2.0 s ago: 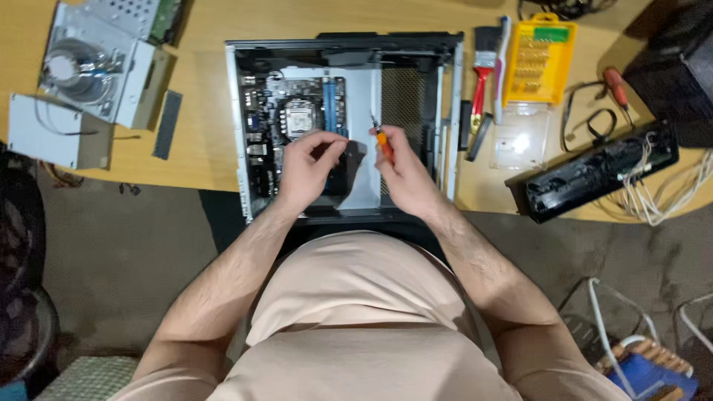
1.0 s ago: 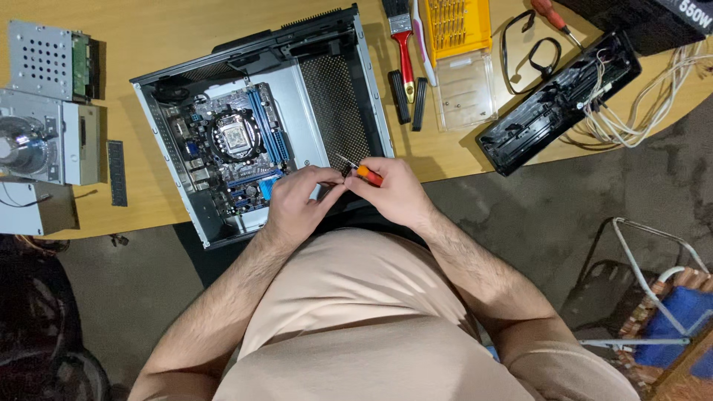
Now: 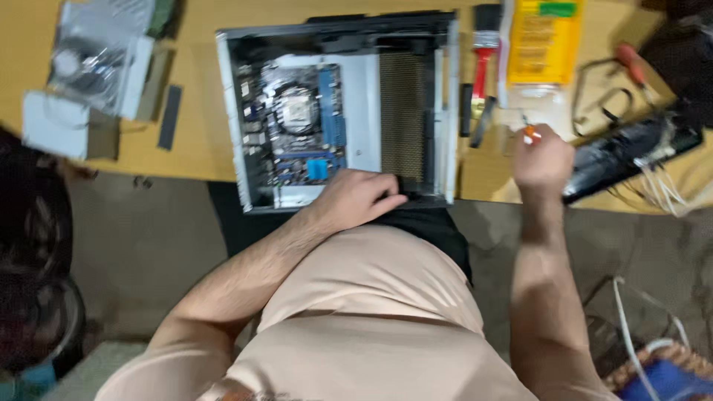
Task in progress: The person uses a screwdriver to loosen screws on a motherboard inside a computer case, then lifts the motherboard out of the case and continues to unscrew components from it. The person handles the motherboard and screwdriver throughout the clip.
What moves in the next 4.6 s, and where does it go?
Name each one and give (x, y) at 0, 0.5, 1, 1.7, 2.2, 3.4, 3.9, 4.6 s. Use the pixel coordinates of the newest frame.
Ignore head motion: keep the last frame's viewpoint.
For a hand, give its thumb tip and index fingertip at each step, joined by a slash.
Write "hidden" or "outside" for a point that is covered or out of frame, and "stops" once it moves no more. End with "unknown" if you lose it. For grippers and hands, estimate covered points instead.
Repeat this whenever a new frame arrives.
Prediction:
orange-handled precision screwdriver: (530, 133) (449, 152) (295, 164) (358, 147) (363, 144) (355, 129) (355, 126) (352, 147)
left hand: (402, 198)/(390, 196) (349, 214)/(338, 195) (318, 213)/(296, 202) (323, 215)/(295, 191) (331, 210)/(304, 177) (328, 189)/(306, 159) (352, 216)/(334, 174) (359, 213)/(335, 173)
right hand: (524, 129)/(531, 130) (446, 147)/(440, 135) (289, 168)/(291, 159) (356, 146)/(355, 141) (360, 144)/(365, 140) (341, 137)/(352, 141) (340, 135)/(351, 137) (343, 149)/(344, 141)

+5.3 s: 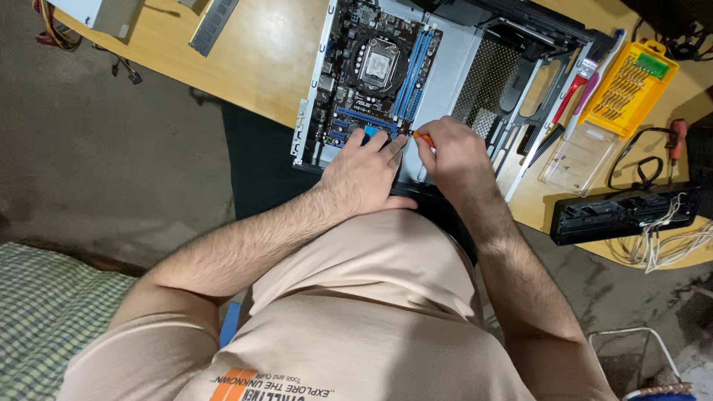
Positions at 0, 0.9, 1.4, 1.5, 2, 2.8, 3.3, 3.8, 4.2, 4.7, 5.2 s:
orange-handled precision screwdriver: (422, 137) (404, 130) (405, 126) (407, 124) (409, 125) (408, 126) (407, 127) hidden hidden hidden hidden
left hand: (419, 205)/(400, 149) (409, 203)/(397, 151) (402, 201)/(397, 153) (400, 203)/(397, 154) (403, 203)/(397, 153) stops
right hand: (417, 137)/(420, 135) (405, 135)/(415, 136) (400, 134)/(414, 135) (403, 127)/(420, 132) (409, 124)/(422, 133) (400, 123)/(425, 121) (404, 130)/(411, 122) (399, 138)/(400, 134) (397, 143)/(398, 136) (405, 133)/(416, 119) (401, 142)/(402, 135)

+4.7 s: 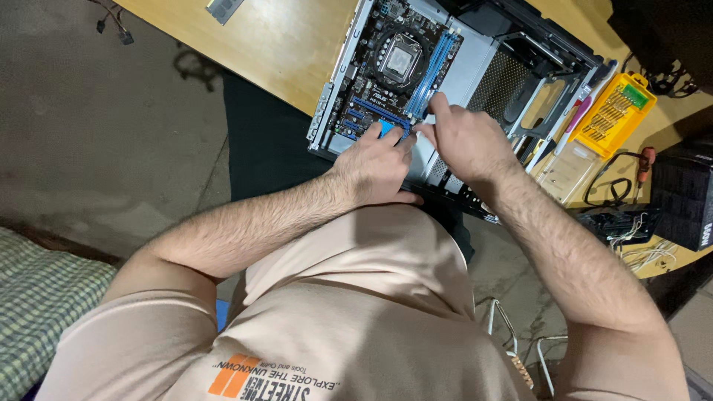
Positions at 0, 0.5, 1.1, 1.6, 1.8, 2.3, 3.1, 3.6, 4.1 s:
orange-handled precision screwdriver: hidden hidden (426, 125) (457, 143) (456, 147) (457, 117) (451, 115) (444, 113) (446, 109)
left hand: (414, 199)/(405, 154) (416, 200)/(405, 154) (418, 201)/(405, 153) (430, 213)/(405, 157) (428, 214)/(407, 159) (431, 213)/(409, 159) (409, 136)/(414, 126) (413, 124)/(411, 128) (409, 121)/(408, 126)
right hand: (424, 129)/(434, 117) (419, 137)/(419, 131) (424, 132)/(431, 123) (450, 143)/(453, 138) (455, 142)/(453, 138) (427, 129)/(445, 129) (415, 137)/(437, 129) (410, 135)/(430, 127) (410, 137)/(427, 123)

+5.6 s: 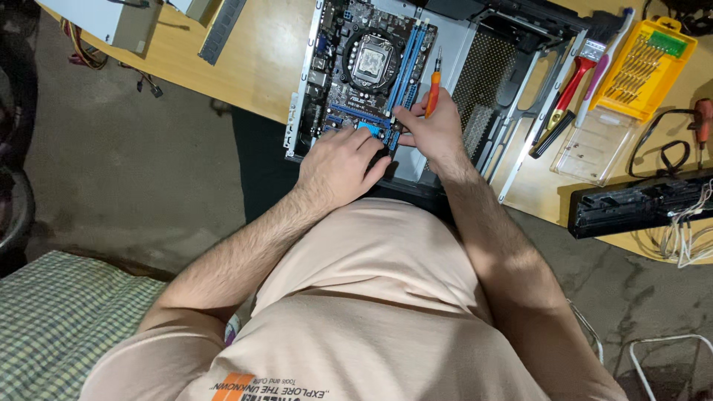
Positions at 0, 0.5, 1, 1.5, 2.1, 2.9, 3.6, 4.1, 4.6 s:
orange-handled precision screwdriver: (435, 88) (435, 87) (437, 89) (366, 109) (328, 98) (317, 101) (327, 93) (324, 99) (316, 100)
black and blue motherboard: (370, 80) (369, 81) (369, 81) (356, 76) stops
left hand: (387, 158)/(379, 150) (389, 166)/(375, 159) (392, 189)/(368, 171) (382, 186)/(351, 146) (387, 182)/(348, 145) stops
right hand: (396, 105)/(419, 104) (389, 112)/(417, 105) (397, 113)/(422, 105) (366, 119)/(369, 105) (328, 102)/(330, 93) (323, 103)/(322, 100) (320, 98)/(331, 86) (325, 105)/(338, 95) (318, 107)/(333, 105)

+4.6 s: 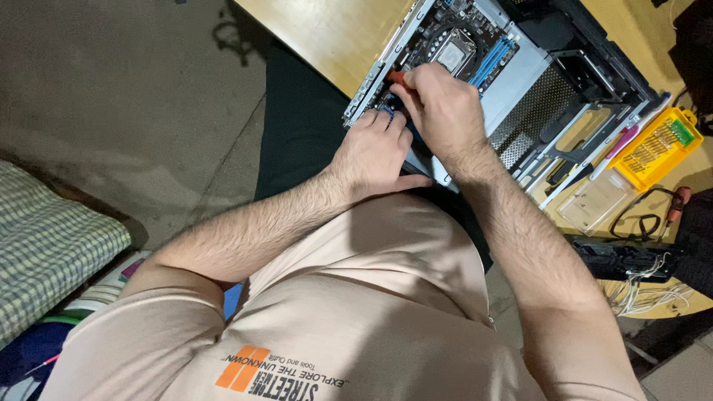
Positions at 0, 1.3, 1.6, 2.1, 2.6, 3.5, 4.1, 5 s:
left hand: (433, 183)/(399, 138) (443, 156)/(395, 90) (444, 157)/(395, 92) (445, 157)/(395, 90) (444, 156)/(397, 92) (443, 154)/(394, 113) (448, 154)/(395, 91) (445, 153)/(397, 88)
right hand: (395, 85)/(414, 89) (399, 83)/(415, 91) (400, 85)/(415, 87) (400, 82)/(414, 86) (400, 81)/(418, 88) (385, 72)/(401, 70) (387, 76)/(402, 70) (388, 81)/(401, 72)

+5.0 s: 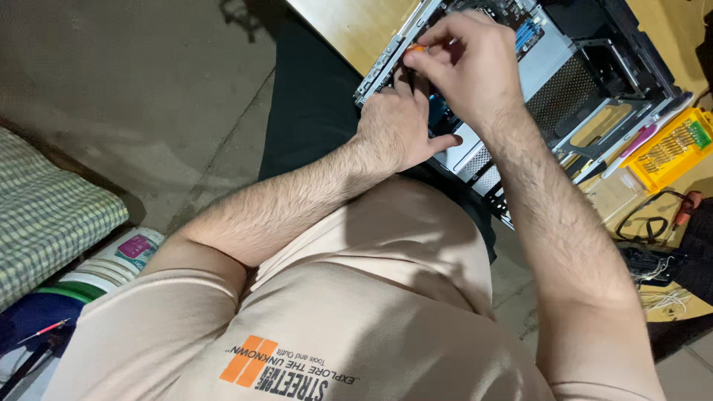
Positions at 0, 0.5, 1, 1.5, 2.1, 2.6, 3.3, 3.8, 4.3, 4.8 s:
orange-handled precision screwdriver: (416, 51) (418, 50) (421, 49) (423, 48) (430, 43) (434, 43) (431, 47) stops
left hand: (459, 140)/(414, 68) (446, 137)/(419, 102) (403, 60)/(432, 18) (415, 54)/(428, 38) (424, 58)/(421, 46) (424, 56)/(419, 41) (428, 57)/(422, 49) (438, 65)/(435, 44) (425, 60)/(429, 50) (426, 63)/(419, 43)
right hand: (407, 57)/(423, 47) (413, 56)/(405, 51) (425, 48)/(426, 38) (424, 43)/(425, 41) (425, 44)/(432, 38) (422, 47)/(438, 39) (422, 55)/(428, 27) (421, 54)/(429, 40) (430, 49)/(420, 33) (416, 60)/(422, 34)

